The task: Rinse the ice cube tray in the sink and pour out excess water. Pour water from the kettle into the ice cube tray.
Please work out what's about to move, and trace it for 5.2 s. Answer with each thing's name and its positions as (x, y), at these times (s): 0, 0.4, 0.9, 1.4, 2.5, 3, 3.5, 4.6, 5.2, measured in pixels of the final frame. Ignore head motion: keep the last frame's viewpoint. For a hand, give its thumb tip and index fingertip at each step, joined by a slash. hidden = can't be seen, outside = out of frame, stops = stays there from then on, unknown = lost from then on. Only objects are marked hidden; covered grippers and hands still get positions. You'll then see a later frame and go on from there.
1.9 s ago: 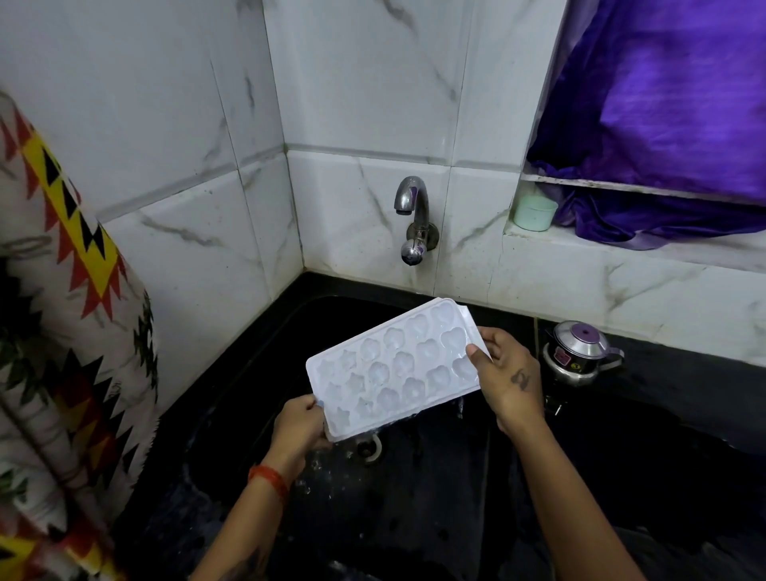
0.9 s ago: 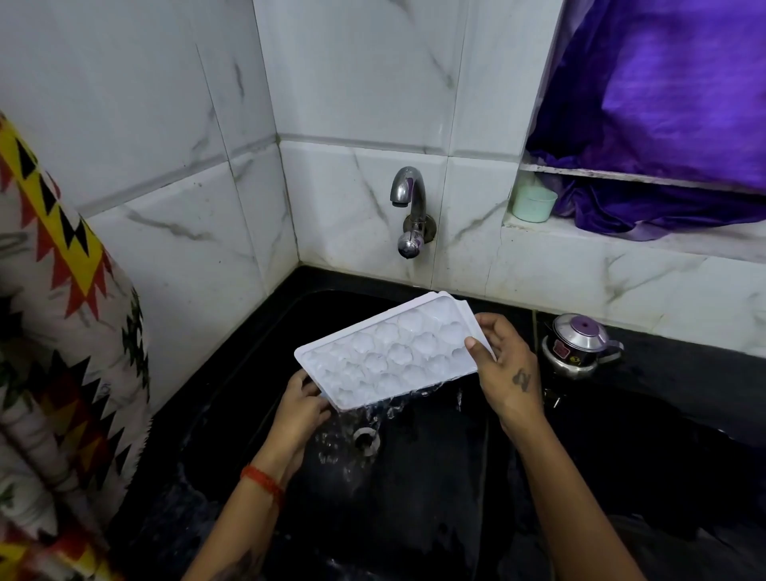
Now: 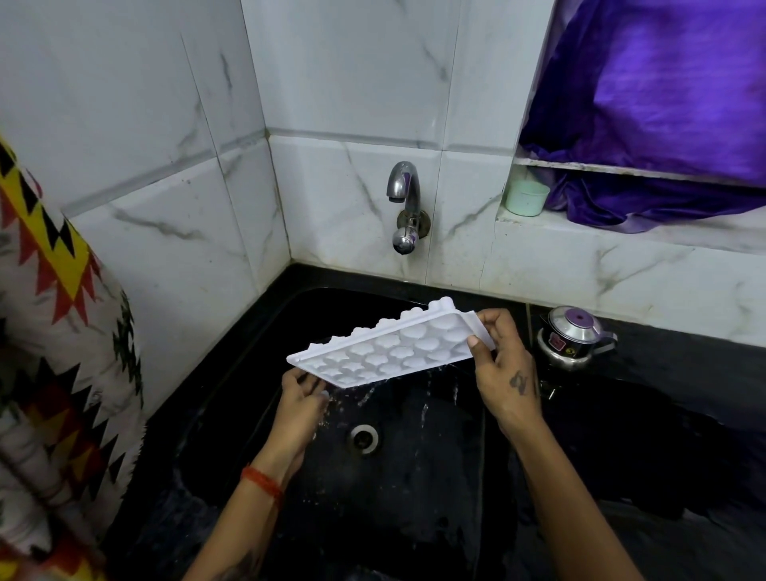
white ice cube tray: (390, 346) (383, 338) (376, 332) (390, 374) (664, 513) (669, 529) stops
small steel kettle with lid: (571, 337) (571, 337) (571, 337) (571, 337) (571, 337) (571, 337) (571, 337) (579, 338) (678, 416)
left hand: (325, 394)/(310, 362) (322, 385)/(307, 354) (313, 374)/(296, 336) (323, 388)/(320, 380) (574, 505)/(559, 474) (582, 511)/(554, 478) (599, 405)/(546, 372) (588, 361)/(557, 329) (715, 444)/(653, 401)
right hand: (470, 336)/(468, 322) (460, 335)/(460, 320) (451, 337)/(453, 329) (456, 377)/(466, 362) outside outside (757, 436)/(763, 426) (604, 327)/(611, 352) (709, 396)/(721, 429)

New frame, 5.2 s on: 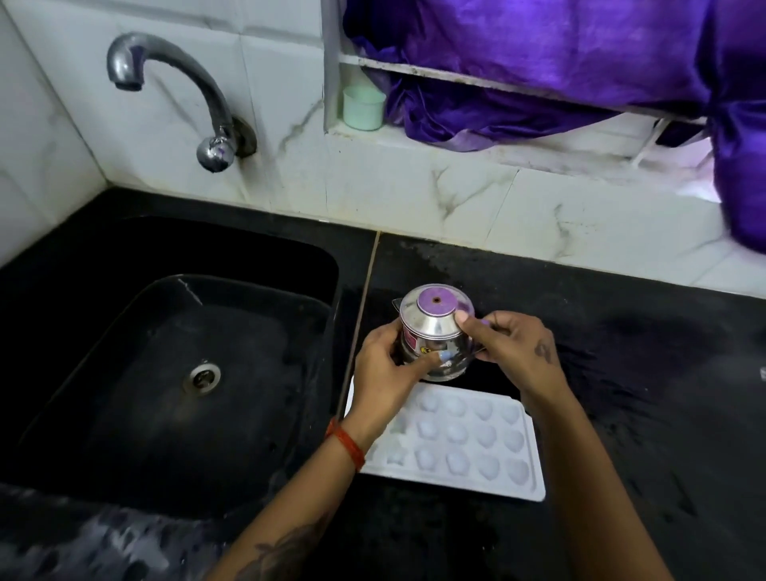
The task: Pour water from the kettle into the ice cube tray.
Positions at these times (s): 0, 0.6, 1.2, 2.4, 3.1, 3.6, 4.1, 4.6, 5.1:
small steel kettle with lid: (436, 332) (454, 413) (444, 411) (470, 410) (497, 420) (503, 424) (520, 423) (536, 426) (548, 425)
left hand: (455, 354)/(428, 319) (463, 440)/(446, 410) (449, 433)/(436, 406) (475, 435)/(460, 414) (505, 446)/(490, 422) (507, 447)/(495, 428) (536, 448)/(505, 418) (543, 453)/(525, 433) (556, 454)/(536, 430)
right hand: (456, 310)/(468, 341) (466, 388)/(493, 426) (443, 385)/(472, 416) (473, 383)/(497, 412) (509, 395)/(526, 426) (513, 398)/(533, 430) (543, 404)/(552, 438) (548, 401)/(563, 432) (573, 405)/(577, 430)

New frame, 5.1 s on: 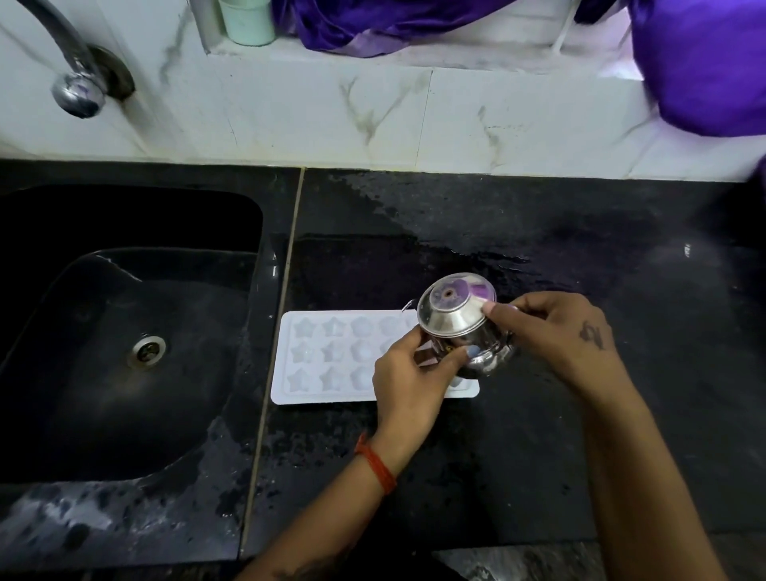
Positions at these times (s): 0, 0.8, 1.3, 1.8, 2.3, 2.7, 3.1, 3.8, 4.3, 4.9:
small steel kettle with lid: (464, 323) (491, 326) (503, 325) (514, 334) (516, 330) (471, 325) (384, 332) (360, 338) (382, 334) (392, 343)
left hand: (475, 349)/(458, 332) (496, 356)/(482, 334) (510, 351)/(486, 327) (528, 363)/(507, 343) (532, 357)/(507, 336) (482, 349)/(456, 322) (394, 356)/(378, 333) (374, 362)/(357, 340) (396, 360)/(373, 331) (407, 368)/(387, 347)
right hand: (482, 297)/(490, 322) (501, 301)/(517, 327) (525, 305)/(529, 332) (524, 309)/(539, 338) (538, 309)/(547, 337) (492, 299)/(500, 325) (388, 304)/(407, 328) (362, 315)/(381, 338) (393, 311)/(404, 334) (384, 316)/(410, 338)

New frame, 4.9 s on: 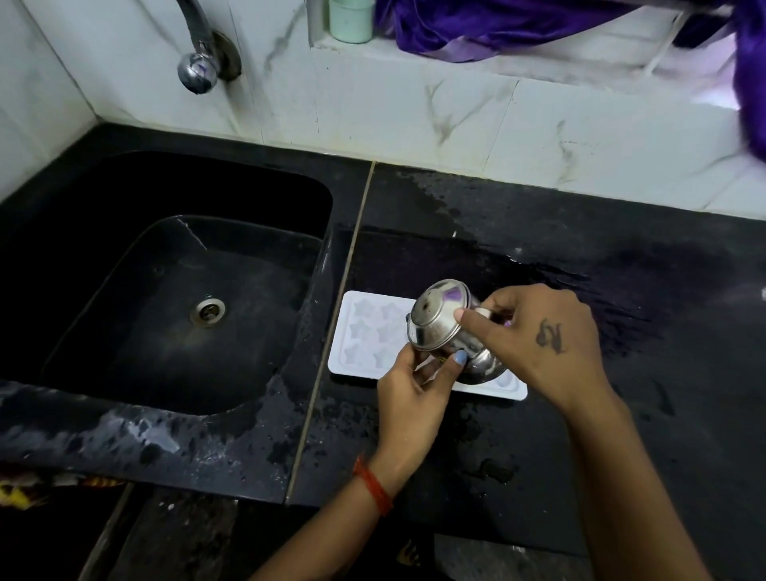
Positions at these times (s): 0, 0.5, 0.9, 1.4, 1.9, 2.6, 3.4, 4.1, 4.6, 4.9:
small steel kettle with lid: (456, 329) (462, 328) (485, 338) (484, 343) (491, 341) (518, 350) (549, 356) (556, 359) (577, 363) (583, 368)
left hand: (467, 356)/(446, 336) (470, 354)/(450, 326) (502, 365)/(472, 340) (488, 370)/(473, 351) (499, 368)/(475, 339) (521, 379)/(505, 357) (550, 385)/(529, 354) (560, 388)/(539, 360) (596, 394)/(555, 356) (598, 401)/(568, 374)
right hand: (457, 301)/(477, 326) (479, 305)/(487, 330) (499, 312)/(509, 339) (492, 314)/(504, 339) (514, 321)/(516, 343) (529, 325)/(546, 353) (569, 337)/(576, 362) (577, 338)/(584, 362) (603, 345)/(606, 369) (601, 347)/(609, 372)

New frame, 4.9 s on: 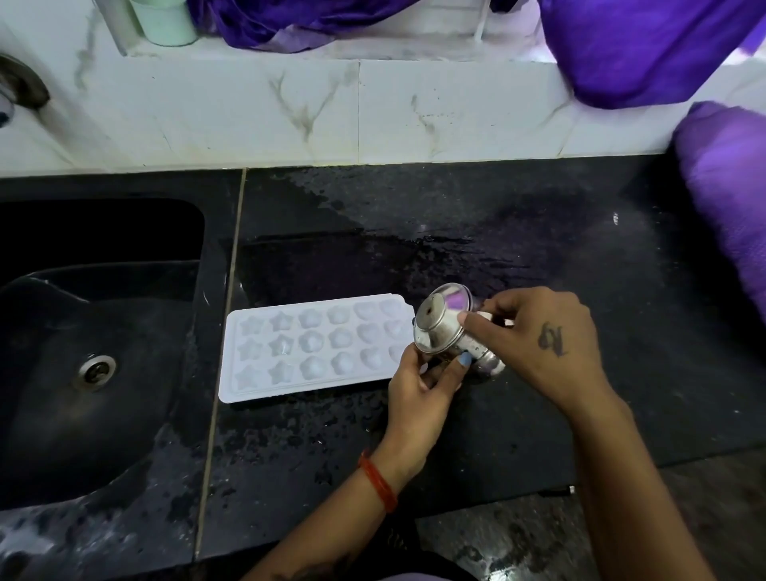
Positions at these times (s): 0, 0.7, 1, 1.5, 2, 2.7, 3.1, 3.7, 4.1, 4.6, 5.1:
small steel kettle with lid: (456, 329) (455, 332) (417, 338) (297, 365) (280, 366) (312, 367) (322, 364) (349, 360) (364, 360) (369, 356) (397, 356)
left hand: (475, 356)/(453, 337) (475, 355)/(443, 332) (437, 365)/(411, 340) (322, 388)/(304, 370) (298, 394)/(291, 376) (331, 394)/(321, 376) (342, 392)/(330, 371) (368, 387)/(350, 371) (378, 388)/(366, 372) (394, 382)/(368, 362) (412, 384)/(399, 368)
right hand: (460, 306)/(475, 327) (471, 310)/(479, 332) (435, 315)/(440, 334) (285, 344)/(321, 362) (257, 346)/(303, 362) (294, 346)/(329, 368) (307, 345)/(341, 367) (343, 340)/(365, 363) (347, 341)/(379, 364) (378, 332)/(389, 354) (392, 337)/(411, 352)

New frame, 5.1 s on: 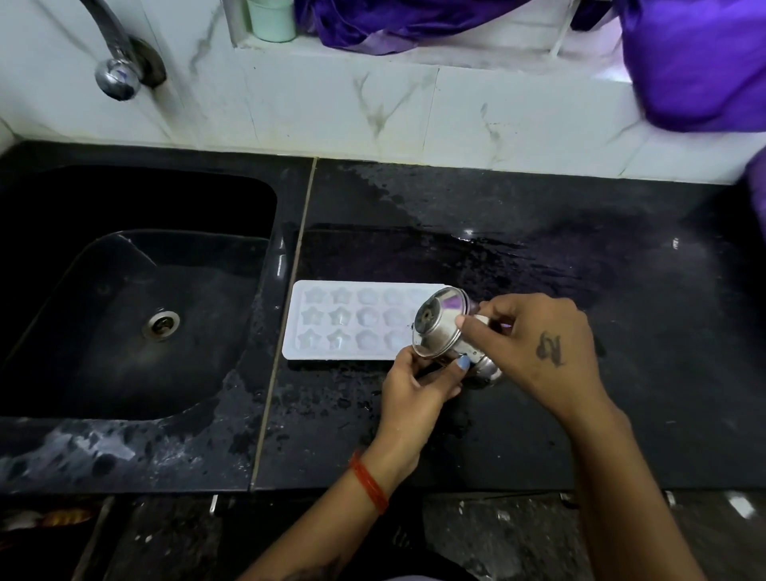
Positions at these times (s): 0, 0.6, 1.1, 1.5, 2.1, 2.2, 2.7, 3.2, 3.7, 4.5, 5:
small steel kettle with lid: (455, 333) (459, 330) (482, 334) (484, 340) (496, 336) (501, 337) (510, 346) (517, 342) (495, 319) (366, 207) (338, 154)
left hand: (465, 362)/(451, 348) (470, 360)/(455, 345) (491, 365)/(474, 349) (492, 373)/(479, 353) (505, 365)/(477, 343) (510, 367)/(484, 345) (518, 377)/(504, 357) (523, 371)/(506, 354) (512, 344)/(475, 319) (374, 229)/(347, 200) (344, 172)/(319, 148)
right hand: (458, 311)/(471, 329) (465, 310)/(474, 325) (493, 314)/(504, 338) (485, 317)/(498, 339) (516, 318)/(517, 321) (520, 318)/(520, 324) (511, 324)/(525, 348) (524, 322)/(534, 340) (519, 301)/(522, 323) (393, 198)/(391, 206) (360, 148)/(359, 154)

